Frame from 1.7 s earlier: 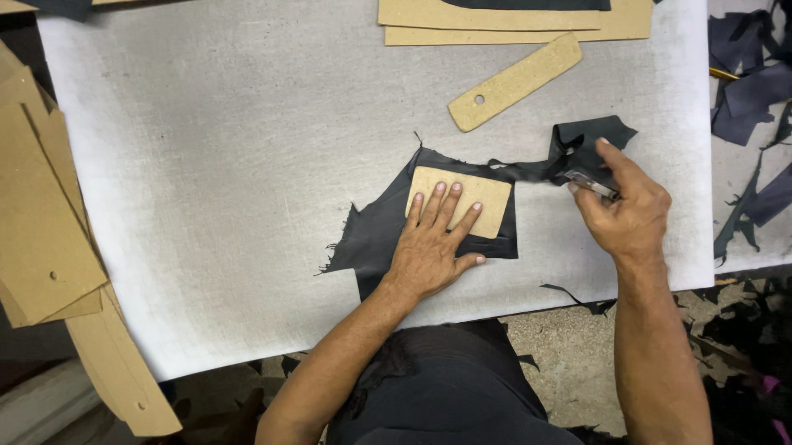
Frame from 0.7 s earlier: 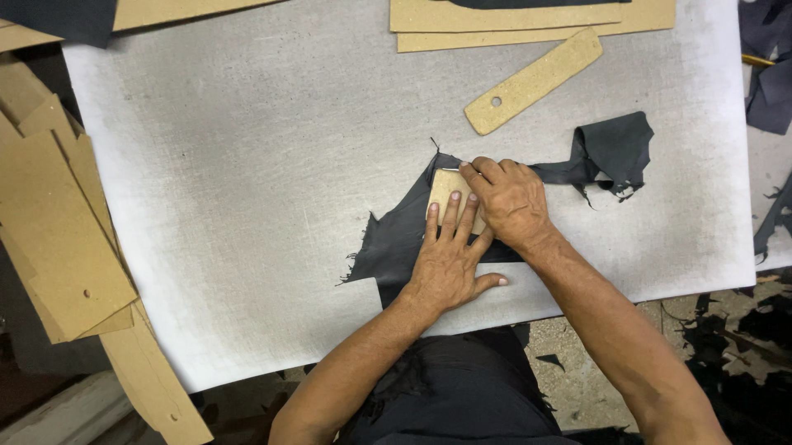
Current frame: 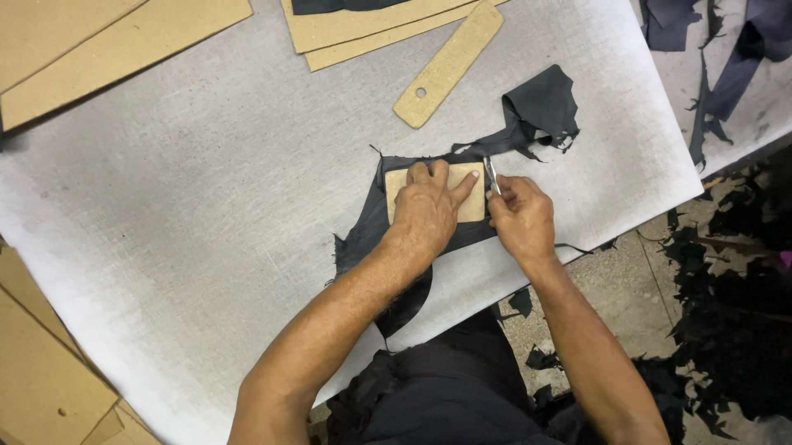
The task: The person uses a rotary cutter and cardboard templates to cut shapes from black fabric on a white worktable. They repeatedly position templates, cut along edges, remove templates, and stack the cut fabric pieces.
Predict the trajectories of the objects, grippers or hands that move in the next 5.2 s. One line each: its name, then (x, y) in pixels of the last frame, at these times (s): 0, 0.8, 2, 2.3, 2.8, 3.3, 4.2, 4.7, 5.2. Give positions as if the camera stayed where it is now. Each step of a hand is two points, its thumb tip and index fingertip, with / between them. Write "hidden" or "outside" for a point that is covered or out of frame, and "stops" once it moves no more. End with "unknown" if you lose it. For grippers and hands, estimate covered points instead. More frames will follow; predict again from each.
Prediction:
metal cutting knife: (493, 177) (496, 269) (407, 232) (508, 219) (438, 191) outside (536, 137) (575, 71) (525, 71)
small rectangular cardboard template with red mark: (436, 193) (447, 195) (444, 196) (438, 198) (297, 129) (300, 143) (304, 126) stops
ragged black leather scrap with thin tail: (374, 235) (378, 270) (381, 285) (405, 271) (415, 250) (396, 235) (453, 226) (458, 253) (388, 274)
cut black leather rectangle: hidden hidden hidden hidden (411, 207) outside hidden hidden hidden
left hand: (429, 214)/(467, 173) (449, 197)/(482, 178) (420, 183)/(476, 174) (413, 187)/(466, 165) (363, 170)/(342, 140) (367, 188)/(348, 161) (520, 427)/(517, 382) outside unknown
right hand: (493, 195)/(496, 181) (496, 287)/(499, 272) (435, 239)/(417, 227) (532, 217)/(519, 212) (450, 192)/(456, 181) outside (540, 142)/(535, 130) (559, 76)/(568, 59) (518, 91)/(536, 87)

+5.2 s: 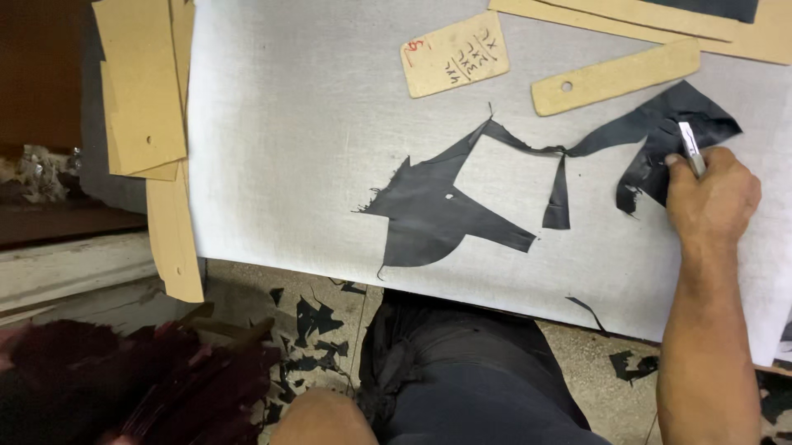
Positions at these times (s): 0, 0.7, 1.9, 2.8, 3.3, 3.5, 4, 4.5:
metal cutting knife: (692, 148) (489, 141) (542, 188) (472, 256) (448, 280) (461, 290) (407, 318) (523, 205)
small rectangular cardboard template with red mark: (454, 54) (454, 54) (454, 54) (358, 192) (358, 412) outside hidden hidden
ragged black leather scrap with thin tail: (433, 208) (423, 208) (411, 171) (411, 147) (411, 147) (411, 147) (411, 147) (398, 164)
small black leather offcut: (658, 183) (630, 217) stops
right hand: (670, 162)/(691, 171) (497, 155)/(498, 131) (541, 197)/(552, 191) (412, 186)/(408, 178) (452, 293)/(456, 280) (469, 302)/(473, 288) (416, 323)/(411, 311) (517, 214)/(535, 187)

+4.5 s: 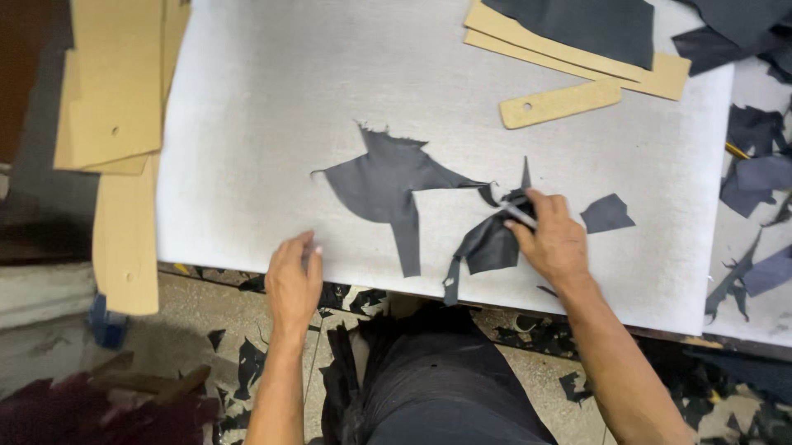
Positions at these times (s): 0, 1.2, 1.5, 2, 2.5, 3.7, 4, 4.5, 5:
metal cutting knife: (519, 215) (666, 381) outside (598, 225) (657, 280) outside outside outside (703, 218)
wide glossy black leather remnant: hidden outside outside (702, 174) (604, 215) outside outside stops
long tapered black leather piece: hidden outside outside outside outside outside outside outside (695, 99)
rounded tan cardboard strip with hole: (559, 104) (593, 85) (612, 60) stops
left hand: (314, 252)/(303, 236) (556, 185)/(545, 126) (562, 153)/(554, 98) (510, 151)/(501, 153) (498, 238)/(488, 226) (601, 187)/(598, 149) (567, 213)/(563, 182) (589, 208)/(580, 181) (588, 158)/(589, 158)
right hand: (514, 224)/(529, 197) (669, 390)/(678, 367) outside (599, 230)/(604, 201) (660, 285)/(648, 262) outside outside outside (703, 184)/(725, 153)

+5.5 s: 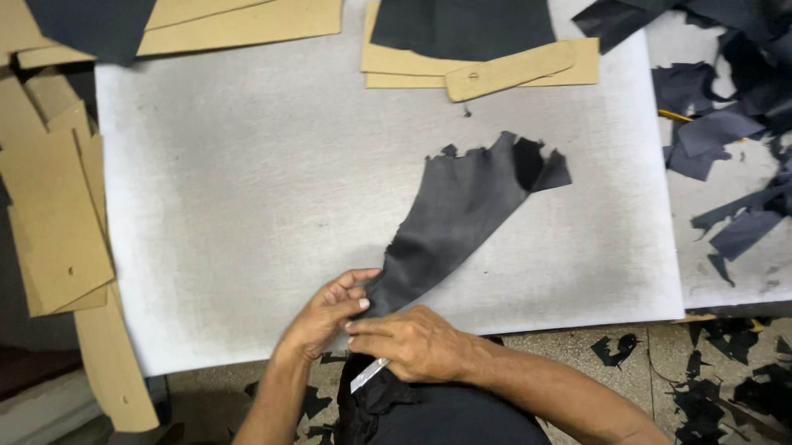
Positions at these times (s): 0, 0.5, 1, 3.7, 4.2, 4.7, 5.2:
metal cutting knife: (369, 373) (581, 138) (518, 284) (468, 264) (470, 263) (473, 269) (473, 272)
long tapered black leather piece: (460, 213) (465, 213) (421, 228) (410, 243) stops
bunch of wide cardboard templates: (52, 216) (52, 216) (52, 216) outside (115, 160) (206, 140) (206, 140)
bunch of long curved cardboard templates: (111, 352) (111, 352) (111, 352) (111, 352) (111, 352) (17, 238) outside
left hand: (363, 291)/(376, 270) (404, 301)/(381, 287) (305, 280)/(297, 266) outside (67, 218)/outside (140, 273)/(80, 236) (57, 283)/(34, 255)
right hand: (386, 336)/(360, 332) (557, 164)/(581, 149) (509, 286)/(519, 299) (457, 251)/(470, 260) (457, 253)/(468, 261) (459, 257)/(474, 267) (461, 257)/(474, 267)

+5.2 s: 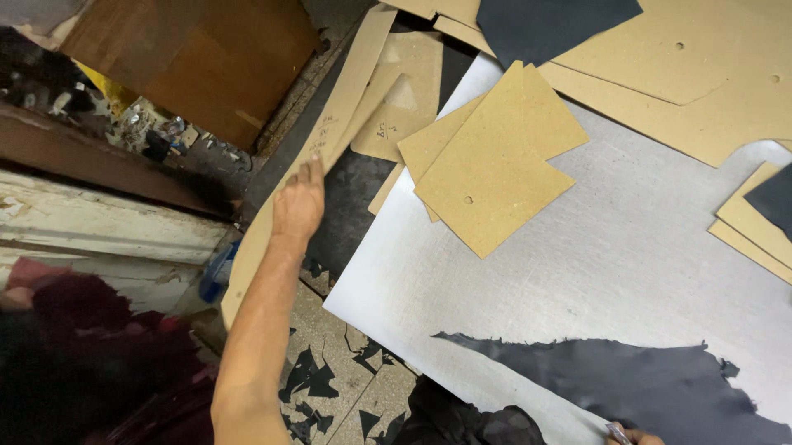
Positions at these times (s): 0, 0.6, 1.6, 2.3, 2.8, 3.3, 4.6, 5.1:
metal cutting knife: (619, 434) outside hidden outside outside (585, 439) outside hidden
pale speckled cardboard strip with hole: hidden (391, 69) (383, 74) (364, 81) (405, 94) (457, 110) (620, 300) (623, 283)
long straight labelled cardboard template: (751, 252) (751, 252) (751, 252) (751, 252) (751, 252) (751, 252) outside outside
bunch of long curved cardboard templates: (324, 138) (379, 212) (410, 212) stops
rounded rectangular cardboard template with black writing: (381, 133) (381, 133) (381, 133) (354, 169) (341, 179) stops
left hand: (310, 183)/(314, 154) (341, 269)/(347, 246) (406, 118)/(362, 92) (341, 187)/(308, 175) unknown
right hand: (614, 410)/(624, 431) (612, 428)/outside (608, 438)/outside (618, 429)/(628, 442) (603, 443)/outside (592, 429)/outside outside outside

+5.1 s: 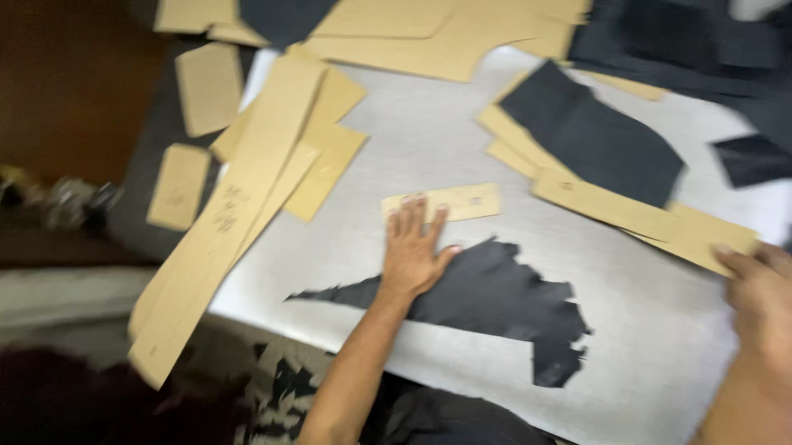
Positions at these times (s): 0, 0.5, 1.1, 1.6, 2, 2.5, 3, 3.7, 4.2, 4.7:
metal cutting knife: hidden hidden (664, 323) (660, 321) (657, 320) (653, 318) (595, 313) outside outside hidden
long tapered black leather piece: (483, 294) (483, 294) (483, 294) (483, 294) (483, 294) (481, 302) (489, 296) outside hidden hidden
long straight labelled cardboard template: (643, 222) (640, 174) (513, 307) (633, 184) (650, 151) (675, 100) stops
bunch of long curved cardboard templates: (233, 204) (233, 204) (233, 204) (241, 213) (189, 170) (217, 133) (290, 89) stops
left hand: (460, 247)/(442, 205) (432, 235)/(424, 197) (384, 316)/(388, 296) (294, 239)/(252, 192) (182, 241)/(156, 188) (217, 219)/(173, 148) (398, 292)/(388, 264) (657, 246)/(655, 237) (641, 252)/(635, 251) (656, 243)/(651, 234)
right hand: (700, 246)/(710, 251) (746, 244)/(746, 248) (636, 319)/(647, 314) (632, 287)/(651, 282) unknown

